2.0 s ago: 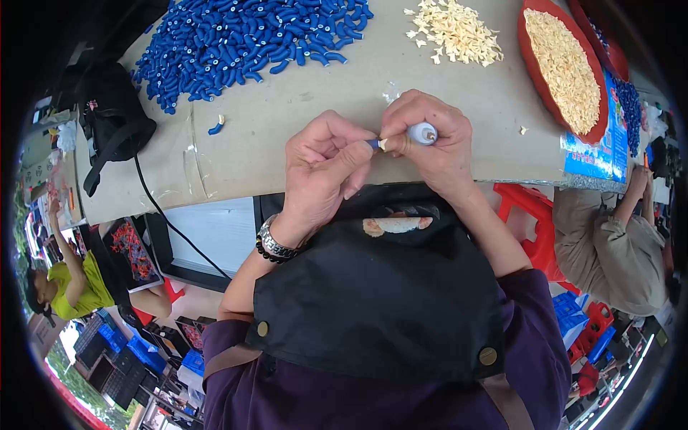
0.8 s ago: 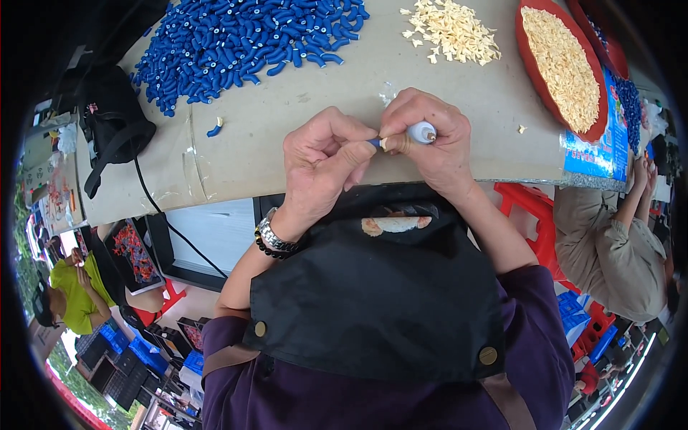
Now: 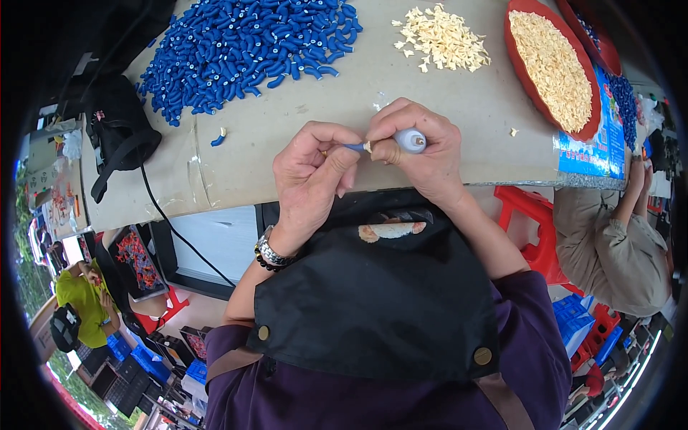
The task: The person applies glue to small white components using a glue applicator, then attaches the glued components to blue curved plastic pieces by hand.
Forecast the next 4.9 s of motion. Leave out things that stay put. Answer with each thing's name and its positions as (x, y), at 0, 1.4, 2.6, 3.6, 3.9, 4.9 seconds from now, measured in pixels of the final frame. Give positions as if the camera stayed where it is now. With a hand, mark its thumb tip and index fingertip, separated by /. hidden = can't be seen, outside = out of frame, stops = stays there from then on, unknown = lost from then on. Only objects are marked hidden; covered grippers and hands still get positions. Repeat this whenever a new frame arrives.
small translucent glue bottle: (411, 140) (413, 156) (410, 160) (414, 167) (413, 169) (352, 83)
blue curved plastic piece: (355, 147) (356, 146) (353, 149) (358, 149) (359, 150) (314, 135)
small cream plastic component: (368, 146) (369, 140) (364, 148) (366, 147) (367, 148) (325, 138)
left hand: (352, 148)/(353, 140) (356, 151)/(352, 137) (354, 150)/(358, 144) (353, 153)/(358, 143) (355, 155)/(359, 142) (315, 136)/(318, 125)
right hand: (368, 153)/(375, 136) (371, 144)/(382, 138) (368, 154)/(378, 145) (367, 158)/(375, 147) (369, 157)/(375, 149) (346, 104)/(346, 69)

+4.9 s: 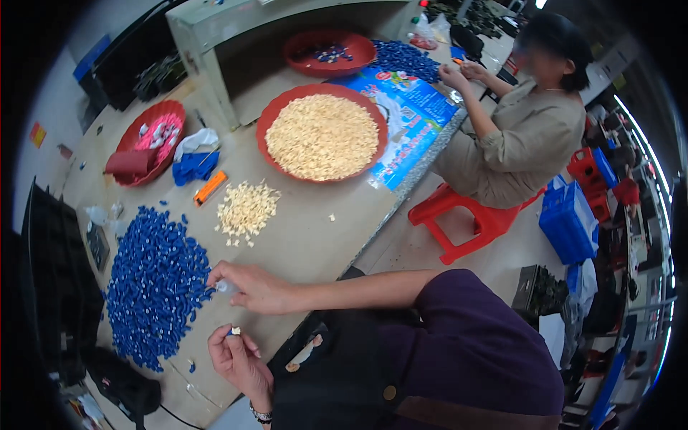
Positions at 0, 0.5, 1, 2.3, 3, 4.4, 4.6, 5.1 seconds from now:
blue curved plastic piece: (230, 333) (246, 330) (264, 328) (259, 332) (285, 339) (272, 339) (256, 326) (267, 327)
small cream plastic component: (237, 330) (252, 325) hidden (268, 326) (296, 336) (275, 333) (262, 316) (273, 321)
left hand: (230, 334)/(228, 325) (245, 332)/(238, 327) (272, 325)/(260, 321) (270, 330)/(260, 325) (285, 337)/(291, 336) (261, 340)/(269, 337) (260, 325)/(253, 325) (271, 326)/(259, 328)
right hand: (234, 300)/(215, 282) (260, 329)/(261, 320) (271, 320)/(286, 328) (281, 312)/(297, 326) (297, 378)/(301, 366) (303, 369)/(317, 364) (276, 305)/(288, 315) (276, 322)/(272, 316)

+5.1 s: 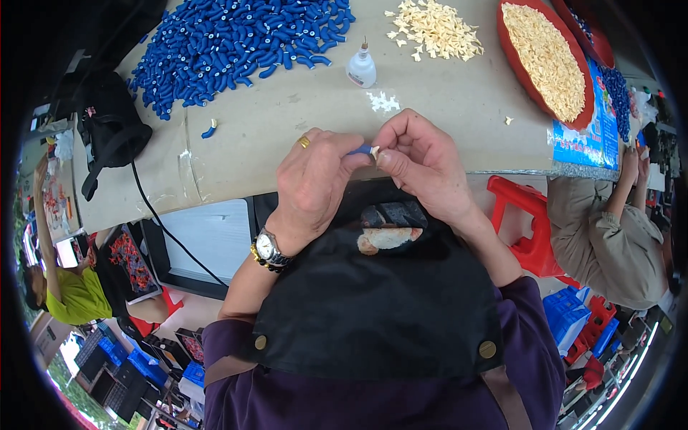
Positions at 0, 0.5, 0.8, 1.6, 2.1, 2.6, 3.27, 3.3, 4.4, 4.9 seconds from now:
blue curved plastic piece: (361, 150) (358, 146) (358, 146) (363, 148) (363, 155) (366, 170) (332, 157) (337, 151) (345, 141) (346, 141)
small cream plastic component: (375, 152) (373, 150) (373, 150) (378, 151) (375, 159) (375, 169) (422, 146) (415, 139) (388, 116) (368, 117)
left hand: (362, 154)/(355, 144) (361, 150)/(351, 142) (360, 151)/(350, 141) (362, 152)/(361, 140) (360, 153)/(360, 149) (361, 153)/(355, 175) (324, 138)/(321, 174) (327, 138)/(331, 172) (336, 137)/(356, 140) (338, 136)/(357, 143)
right hand: (377, 155)/(379, 144) (377, 156)/(381, 148) (377, 155)/(381, 149) (379, 154)/(382, 158) (375, 164)/(383, 165) (379, 169)/(386, 171) (421, 151)/(423, 150) (419, 144)/(422, 145) (395, 124)/(407, 122) (396, 116)/(405, 114)

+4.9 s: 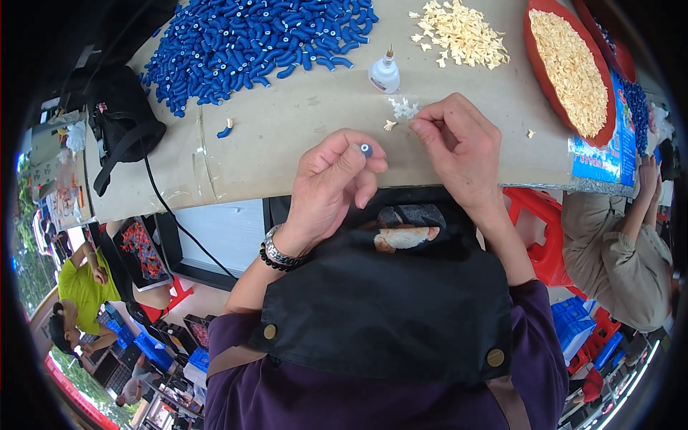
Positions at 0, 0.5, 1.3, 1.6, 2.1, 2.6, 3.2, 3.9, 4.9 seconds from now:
blue curved plastic piece: (365, 149) (382, 162) (372, 161) (369, 159) (373, 159) (369, 159) (338, 143) hidden hidden
left hand: (357, 144)/(377, 151) (375, 157)/(380, 163) (365, 155)/(373, 156) (361, 152)/(373, 155) (370, 159)/(374, 156) (360, 155)/(370, 155) (341, 149)/(340, 138) outside (213, 0)/outside
right hand: (418, 124)/(427, 123) (400, 157)/(401, 154) (387, 152)/(387, 156) (388, 152)/(385, 155) (391, 155)/(392, 159) (389, 153)/(384, 157) (469, 105)/(467, 114) (473, 55)/(477, 50) (485, 71)/(492, 61)

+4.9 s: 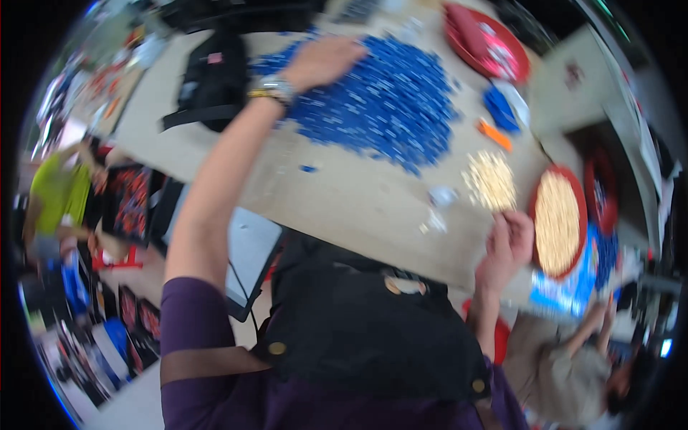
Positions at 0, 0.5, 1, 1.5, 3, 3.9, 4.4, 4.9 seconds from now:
small translucent glue bottle: (441, 197) (441, 197) (452, 196) (481, 212) (450, 39) (470, 187) (475, 227) (471, 232)
blue curved plastic piece: (425, 173) (425, 173) (425, 173) (425, 175) (403, 190) (416, 191) (420, 205) (416, 202)
left hand: (360, 52)/(357, 37) (365, 63)/(369, 38) (395, 207)/(400, 198) (415, 174)/(421, 169) (401, 195)/(405, 190) (412, 194)/(421, 189) (416, 205)/(421, 201) (409, 206)/(415, 201)
right hand: (500, 218)/(507, 213) (453, 217)/(474, 192) (442, 207)/(455, 193) (469, 215)/(480, 203) (434, 42)/(440, 31) (456, 196)/(467, 172) (464, 237)/(477, 220) (456, 240)/(474, 226)

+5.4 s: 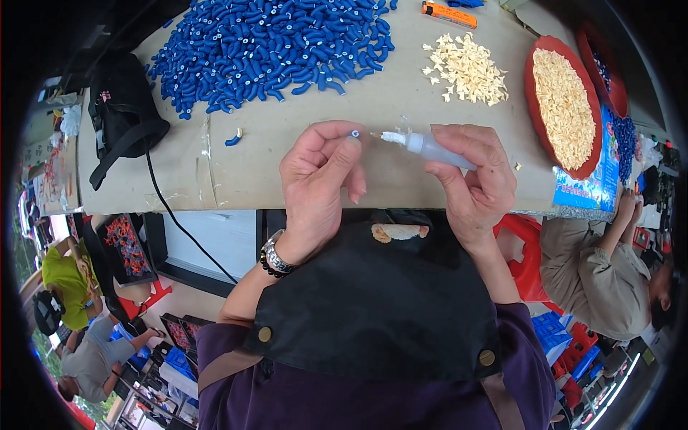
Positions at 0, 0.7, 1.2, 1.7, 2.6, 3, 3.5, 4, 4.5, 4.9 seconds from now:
small translucent glue bottle: (439, 149) (437, 150) (436, 151) (434, 151) (436, 154) (434, 156) (486, 132) (480, 106) (457, 106) (479, 124)
blue curved plastic piece: (354, 134) (353, 134) (352, 134) (352, 135) (353, 138) (352, 139) (350, 140) (350, 139) (354, 142) (366, 142)
small cream plastic component: (446, 97) (446, 97) (446, 97) (446, 97) (446, 97) (446, 97) (446, 97) (446, 97) (441, 109) (436, 118)
right hand: (438, 157)/(444, 138) (436, 160)/(443, 141) (434, 159)/(442, 141) (433, 159)/(440, 140) (433, 163)/(443, 145) (433, 164)/(440, 145) (467, 146)/(481, 115) (461, 101)/(466, 96) (456, 101)/(453, 93) (442, 120)/(443, 115)

